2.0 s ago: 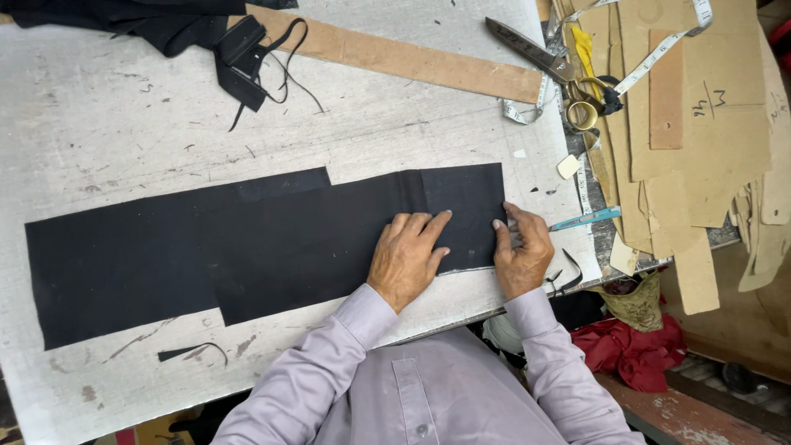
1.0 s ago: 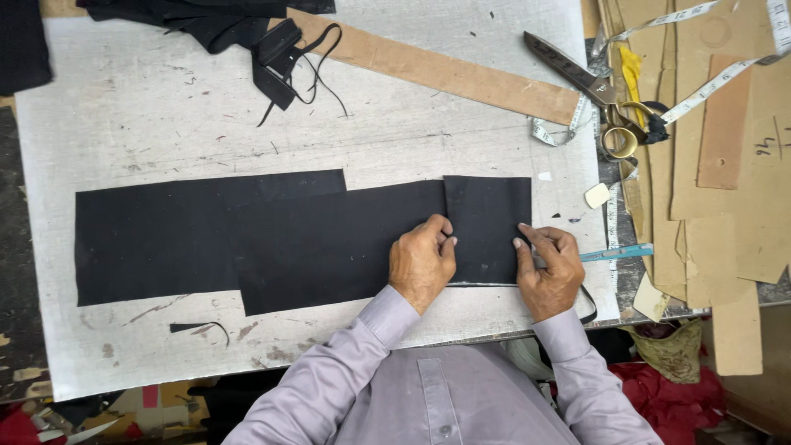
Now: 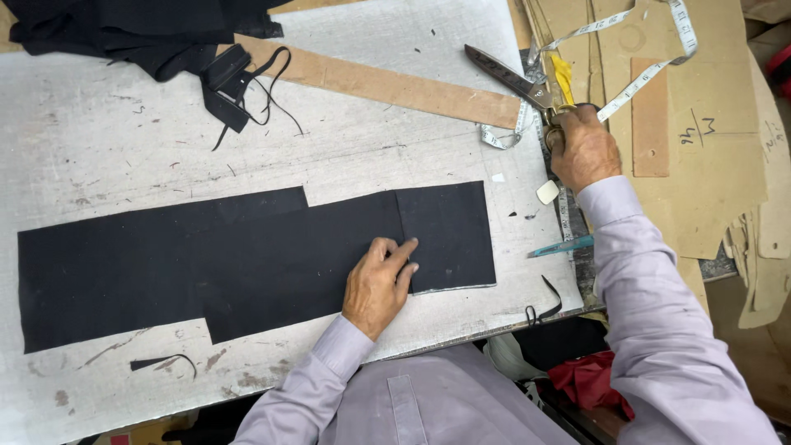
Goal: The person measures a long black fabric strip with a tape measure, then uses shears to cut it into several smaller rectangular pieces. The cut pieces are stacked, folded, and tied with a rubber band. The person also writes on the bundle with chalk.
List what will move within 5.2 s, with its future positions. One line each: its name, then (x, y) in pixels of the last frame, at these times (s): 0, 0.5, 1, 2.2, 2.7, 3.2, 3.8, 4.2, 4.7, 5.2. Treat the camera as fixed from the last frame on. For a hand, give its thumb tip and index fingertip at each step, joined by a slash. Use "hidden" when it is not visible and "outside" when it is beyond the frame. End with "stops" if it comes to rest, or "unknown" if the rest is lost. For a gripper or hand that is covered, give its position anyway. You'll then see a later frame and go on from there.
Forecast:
brass-handled shears: (541, 99) (550, 107) (479, 380) (429, 352) (421, 316) (417, 277) (441, 187) stops
long black fabric panel: (331, 260) (331, 260) (331, 260) (321, 263) (310, 260) (307, 261) (313, 262) (286, 264) (201, 259) (197, 261)
left hand: (415, 270)/(411, 244) (389, 300)/(395, 286) (386, 299)/(389, 293) (387, 296)/(388, 291) (385, 297)/(385, 295) (385, 296)/(384, 292) (224, 273)/(183, 244) (189, 274)/(154, 264) (84, 270)/(34, 265) (77, 284)/outside
right hand: (558, 137)/(562, 114) (551, 136)/(561, 135) (492, 421)/(500, 436) (417, 376)/(423, 399) (409, 335)/(414, 360) (406, 292)/(413, 318) (425, 219)/(424, 201) (350, 209)/(349, 198) (274, 204)/(273, 172) (276, 204)/(288, 176)

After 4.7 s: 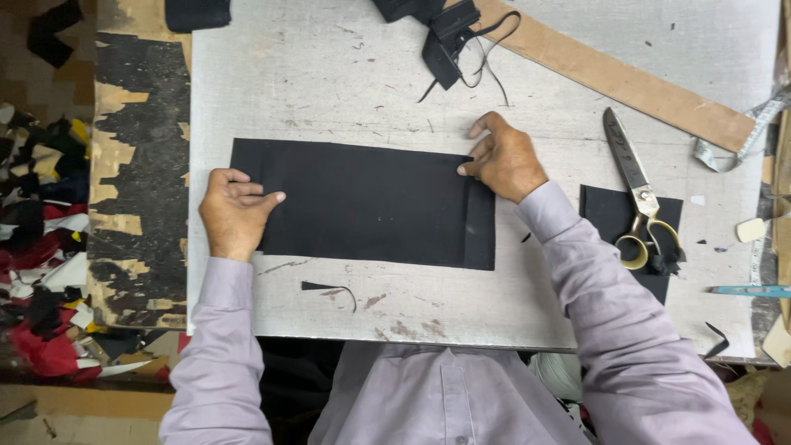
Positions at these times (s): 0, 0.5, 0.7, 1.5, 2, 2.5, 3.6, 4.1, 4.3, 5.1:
brass-handled shears: (645, 201) (645, 201) (645, 201) (650, 205) (720, 215) (716, 216) (707, 218) (624, 346) (604, 370) (589, 330)
small black fabric square: (624, 235) (624, 235) (624, 235) (624, 235) (640, 250) (636, 249) (603, 182) (547, 195) (551, 196) (553, 201)
left hand: (283, 190)/(248, 174) (275, 201)/(211, 181) (274, 201)/(229, 183) (498, 208)/(490, 178) (598, 211)/(597, 196) (578, 206)/(590, 195) (587, 235)/(572, 210) (554, 236)/(544, 228) (558, 236)/(551, 228) (565, 245)/(556, 236)
right hand: (464, 172)/(474, 140) (474, 173)/(499, 149) (525, 235)/(558, 218) (638, 251)/(669, 233) (705, 251)/(734, 228) (657, 279)/(677, 264) (706, 270)/(730, 252) (685, 387)/(617, 389) (674, 407)/(591, 407) (648, 362)/(576, 364)

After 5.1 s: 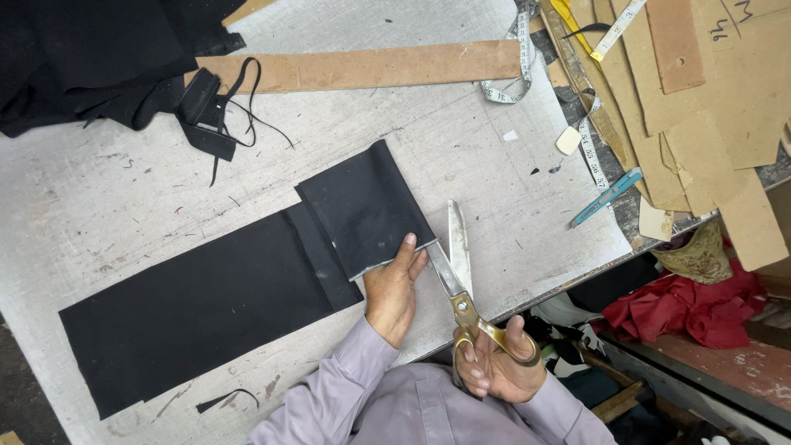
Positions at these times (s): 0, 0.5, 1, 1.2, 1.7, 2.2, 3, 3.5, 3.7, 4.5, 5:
brass-handled shears: (465, 309) (447, 298) (449, 277) (454, 261) (457, 242) (499, 184) stops
small black fabric square: (367, 210) (364, 213) (376, 226) (388, 229) (396, 234) (399, 239) (393, 241) (393, 241) (392, 240) (400, 233) (399, 238)
left hand: (411, 239)/(406, 231) (411, 246)/(405, 238) (419, 263)/(412, 251) (428, 267)/(421, 253) (432, 274)/(427, 261) (422, 281)/(420, 271) (376, 284)/(357, 269) (377, 284)/(359, 267) (378, 284)/(358, 268) (377, 288)/(354, 264) (379, 284)/(372, 275)
right hand: (524, 315)/(467, 348) (487, 305)/(458, 342) (489, 282)/(458, 318) (496, 268)/(461, 303) (494, 243)/(469, 280) (495, 226)/(504, 225) (358, 192)/(353, 180) (350, 195)/(347, 182) (360, 194)/(351, 173) (429, 190)/(426, 175) (377, 206)/(377, 186)

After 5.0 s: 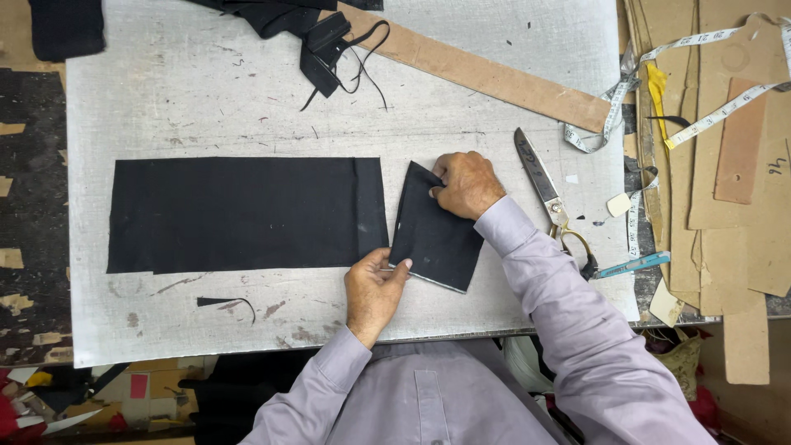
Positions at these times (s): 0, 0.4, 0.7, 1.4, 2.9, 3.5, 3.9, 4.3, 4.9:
brass-handled shears: (557, 214) (557, 214) (557, 214) (546, 318) (484, 325) (487, 319) (475, 299) (473, 304) (474, 283)
small black fabric square: (439, 231) (405, 231) (421, 229) (411, 218) (417, 224) stops
left hand: (408, 263)/(402, 253) (398, 182)/(396, 170) (440, 203)/(443, 186) (434, 270)/(436, 272) (455, 263)/(435, 188) (451, 268)/(426, 187) stops
right hand: (434, 195)/(441, 178) (447, 258)/(450, 253) (518, 264)/(532, 259) (530, 351)/(541, 351) (459, 361)/(481, 378) (463, 364)/(490, 375) (446, 338)/(475, 347) (448, 341)/(469, 353) (443, 316)/(466, 319)

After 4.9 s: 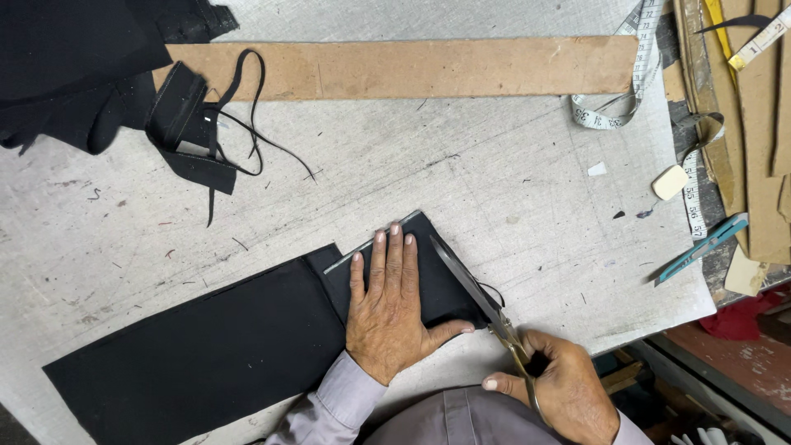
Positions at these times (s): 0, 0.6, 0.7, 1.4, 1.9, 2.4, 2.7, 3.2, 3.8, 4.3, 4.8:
brass-handled shears: (504, 329) (491, 306) (492, 303) (493, 292) (573, 229) (556, 229) stops
long black fabric panel: (204, 356) (204, 356) (204, 356) (204, 356) (204, 356) (204, 356) (204, 356) (221, 341) (324, 299) outside outside
long black fabric panel: (101, 399) (101, 399) (101, 399) (101, 399) (101, 399) (101, 399) (101, 399) (108, 364) (320, 298) outside outside
small black fabric square: (410, 278) (410, 278) (410, 278) (410, 278) (421, 284) (415, 392) (288, 324) (282, 309) (321, 296) hidden hidden
left hand: (470, 331)/(405, 240) (470, 329)/(404, 242) (470, 329)/(404, 244) (468, 317)/(401, 234) (411, 269)/(385, 230) outside/(400, 441) (100, 436)/outside (135, 395)/(125, 390) (273, 347)/(257, 315) outside (216, 150)/(219, 134)
right hand: (481, 383)/(508, 366) (472, 365)/(499, 344) (470, 355)/(502, 341) (486, 334)/(522, 337) (604, 279)/(618, 250) (440, 415)/(439, 403) (318, 323)/(327, 310) (386, 277)/(393, 265) (386, 278)/(392, 266) (385, 275)/(393, 263) (443, 245)/(438, 230)

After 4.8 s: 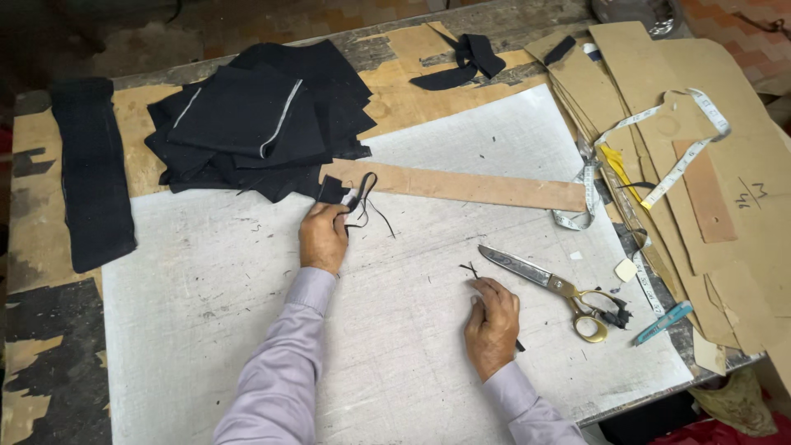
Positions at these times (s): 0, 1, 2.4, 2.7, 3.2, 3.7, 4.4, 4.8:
brass-handled shears: (562, 288) (562, 288) (562, 288) (562, 288) (562, 288) (554, 284) (635, 202) (644, 196)
narrow tapered black fabric strip: (467, 62) (467, 62) (398, 334) (404, 330) (392, 339) (377, 348) (380, 348) (386, 344)
thin black fabric sliver: (488, 303) (547, 404) stops
left hand: (349, 213)/(354, 205) (396, 279)/(371, 259) (291, 398)/(279, 410) (276, 393)/(269, 390) (253, 392)/(249, 398) (235, 385)/(226, 382) (236, 368)/(225, 380) (236, 364)/(222, 375)
right hand: (478, 295)/(476, 281) (455, 210)/(446, 203) (525, 283)/(529, 273) (524, 283)/(528, 273) (522, 291)/(532, 274) (546, 300)/(561, 281) (634, 217)/(647, 210) (598, 215)/(602, 200)

